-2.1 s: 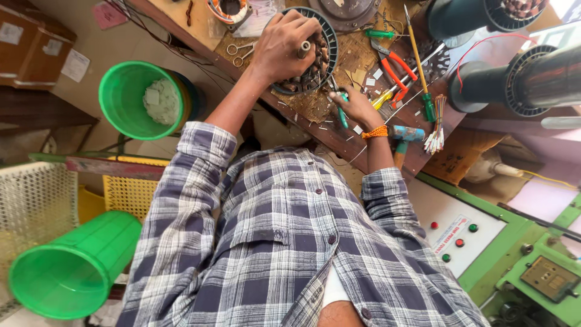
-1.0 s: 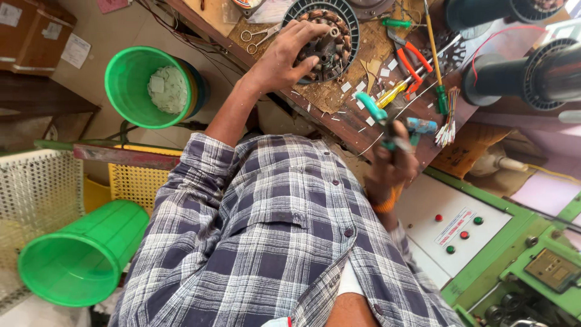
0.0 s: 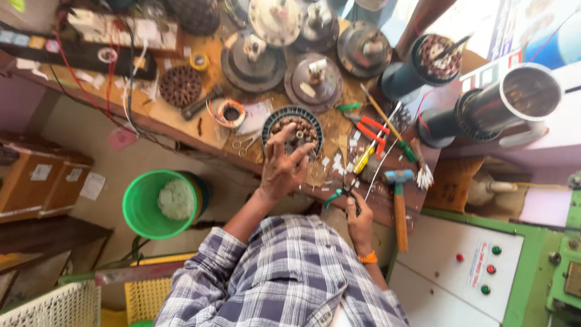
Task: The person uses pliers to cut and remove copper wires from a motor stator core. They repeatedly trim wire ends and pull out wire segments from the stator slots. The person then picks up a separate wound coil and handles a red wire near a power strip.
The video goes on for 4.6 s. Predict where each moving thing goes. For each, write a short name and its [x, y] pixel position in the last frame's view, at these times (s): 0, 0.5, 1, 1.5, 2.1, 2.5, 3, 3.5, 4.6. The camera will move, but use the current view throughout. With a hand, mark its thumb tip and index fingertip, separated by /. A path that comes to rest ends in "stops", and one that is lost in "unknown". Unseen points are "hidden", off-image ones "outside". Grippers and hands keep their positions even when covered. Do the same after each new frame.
teal-handled pliers: [345, 193] [349, 182] [355, 175] [360, 176] [352, 176] [330, 178] [329, 169] [325, 172] [328, 178]
left hand: [304, 158]/[311, 144] [312, 146]/[311, 139] [311, 148]/[306, 146] [302, 149]/[300, 141] [306, 152]/[306, 149] [306, 162]/[318, 141] [321, 136]/[316, 120] [325, 129]/[321, 100] [320, 128]/[311, 122]
right hand: [349, 198]/[351, 190] [354, 189]/[355, 181] [360, 182]/[360, 174] [363, 179]/[363, 172] [362, 183]/[357, 173] [341, 186]/[338, 175] [336, 175]/[332, 164] [327, 177]/[327, 166] [332, 182]/[326, 191]

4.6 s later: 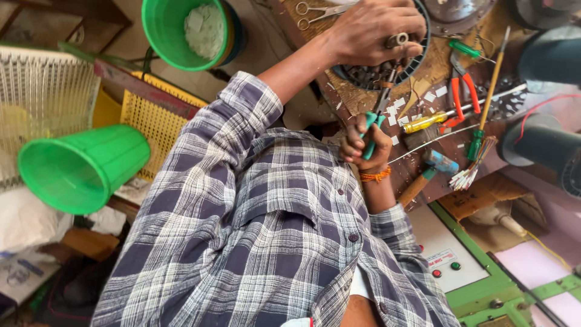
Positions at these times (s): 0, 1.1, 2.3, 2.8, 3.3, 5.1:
teal-handled pliers: [375, 116] [376, 92] [365, 95] [408, 123] [397, 106] hidden
copper-wound stator with shaft: [381, 52] [380, 54] hidden [383, 50] [383, 45] [388, 39]
left hand: [417, 52]/[410, 36] [417, 45]/[413, 24] unknown
right hand: [376, 123]/[362, 128] [364, 110]/[368, 95] [350, 104]/[349, 109] [398, 123]/[395, 115] [380, 106]/[393, 97] unknown

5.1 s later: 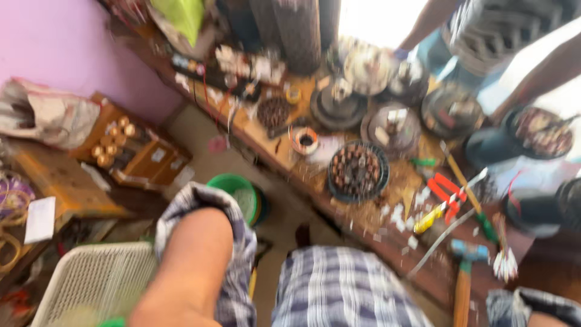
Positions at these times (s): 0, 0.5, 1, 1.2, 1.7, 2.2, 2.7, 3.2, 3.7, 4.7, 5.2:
teal-handled pliers: hidden hidden [445, 251] [448, 250] [411, 254] [390, 239] [402, 235] [388, 226] [396, 227] [407, 227] [402, 225]

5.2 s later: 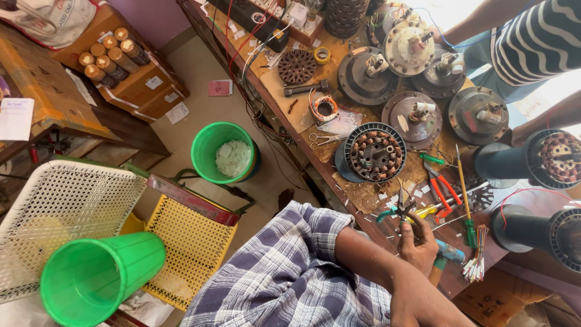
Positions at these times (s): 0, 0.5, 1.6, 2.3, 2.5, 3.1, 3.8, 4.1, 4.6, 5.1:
teal-handled pliers: [399, 213] [401, 212] [390, 211] [394, 214] [415, 199] [522, 152] [379, 212] [384, 205] [376, 211] [374, 211]
right hand: [405, 224]/[409, 215] [406, 224]/[411, 216] [392, 221]/[400, 208] [398, 220]/[404, 209] [426, 208]/[429, 195] [523, 187]/[533, 174] [380, 218]/[387, 203] [385, 215]/[390, 201] [373, 216]/[380, 201] [368, 212]/[377, 201]

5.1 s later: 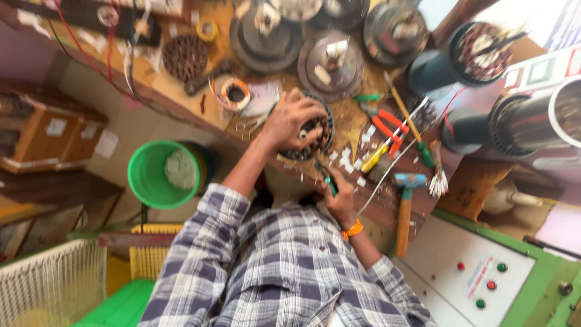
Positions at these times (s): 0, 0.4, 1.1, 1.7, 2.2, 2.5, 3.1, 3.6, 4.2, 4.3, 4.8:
teal-handled pliers: [327, 177] [326, 167] [321, 161] [325, 159] [324, 157] [324, 161] [326, 161] [326, 167] [324, 167] [326, 166] [319, 167]
copper-wound stator with shaft: [302, 133] [302, 129] [303, 126] [304, 124] [302, 118] [304, 125] [301, 124] [299, 128] [306, 131] stops
left hand: [318, 133]/[322, 116] [320, 129]/[324, 112] [320, 123]/[323, 108] [322, 122]/[323, 105] [321, 122]/[321, 102] [323, 125]/[323, 106] [316, 125]/[323, 108] stops
right hand: [321, 181]/[326, 165] [320, 175]/[326, 159] [322, 171]/[328, 159] [321, 171]/[327, 159] [320, 168]/[321, 153] [323, 178]/[322, 166] [331, 177]/[328, 152] [323, 174]/[325, 164] [326, 178]/[328, 169] [323, 172]/[326, 162] [314, 181]/[318, 171]

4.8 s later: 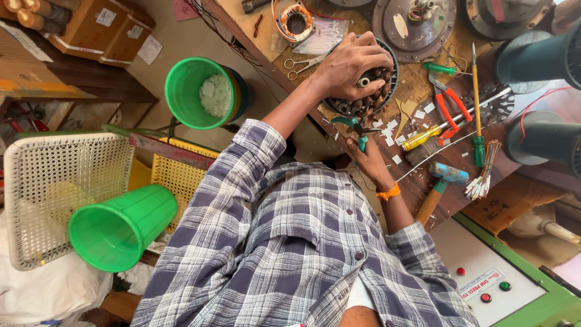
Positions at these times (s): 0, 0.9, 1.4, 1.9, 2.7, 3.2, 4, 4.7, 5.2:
teal-handled pliers: [357, 130] [370, 143] [361, 127] [379, 133] [372, 126] [380, 120] [378, 130] [396, 142] [396, 114]
left hand: [380, 87]/[387, 69] [375, 76]/[393, 59] [368, 80]/[390, 63] [382, 76]/[389, 62] [363, 71]/[382, 52] [368, 70]/[383, 49] [368, 70]/[383, 49] [370, 68]/[383, 48] [371, 80]/[390, 68]
right hand: [348, 143]/[355, 135] [371, 151]/[357, 149] [356, 133]/[359, 122] [378, 154]/[369, 129] [358, 136]/[358, 136] [366, 134]/[369, 115] [376, 138]/[367, 133] [382, 146]/[385, 139] [386, 113]/[395, 106]

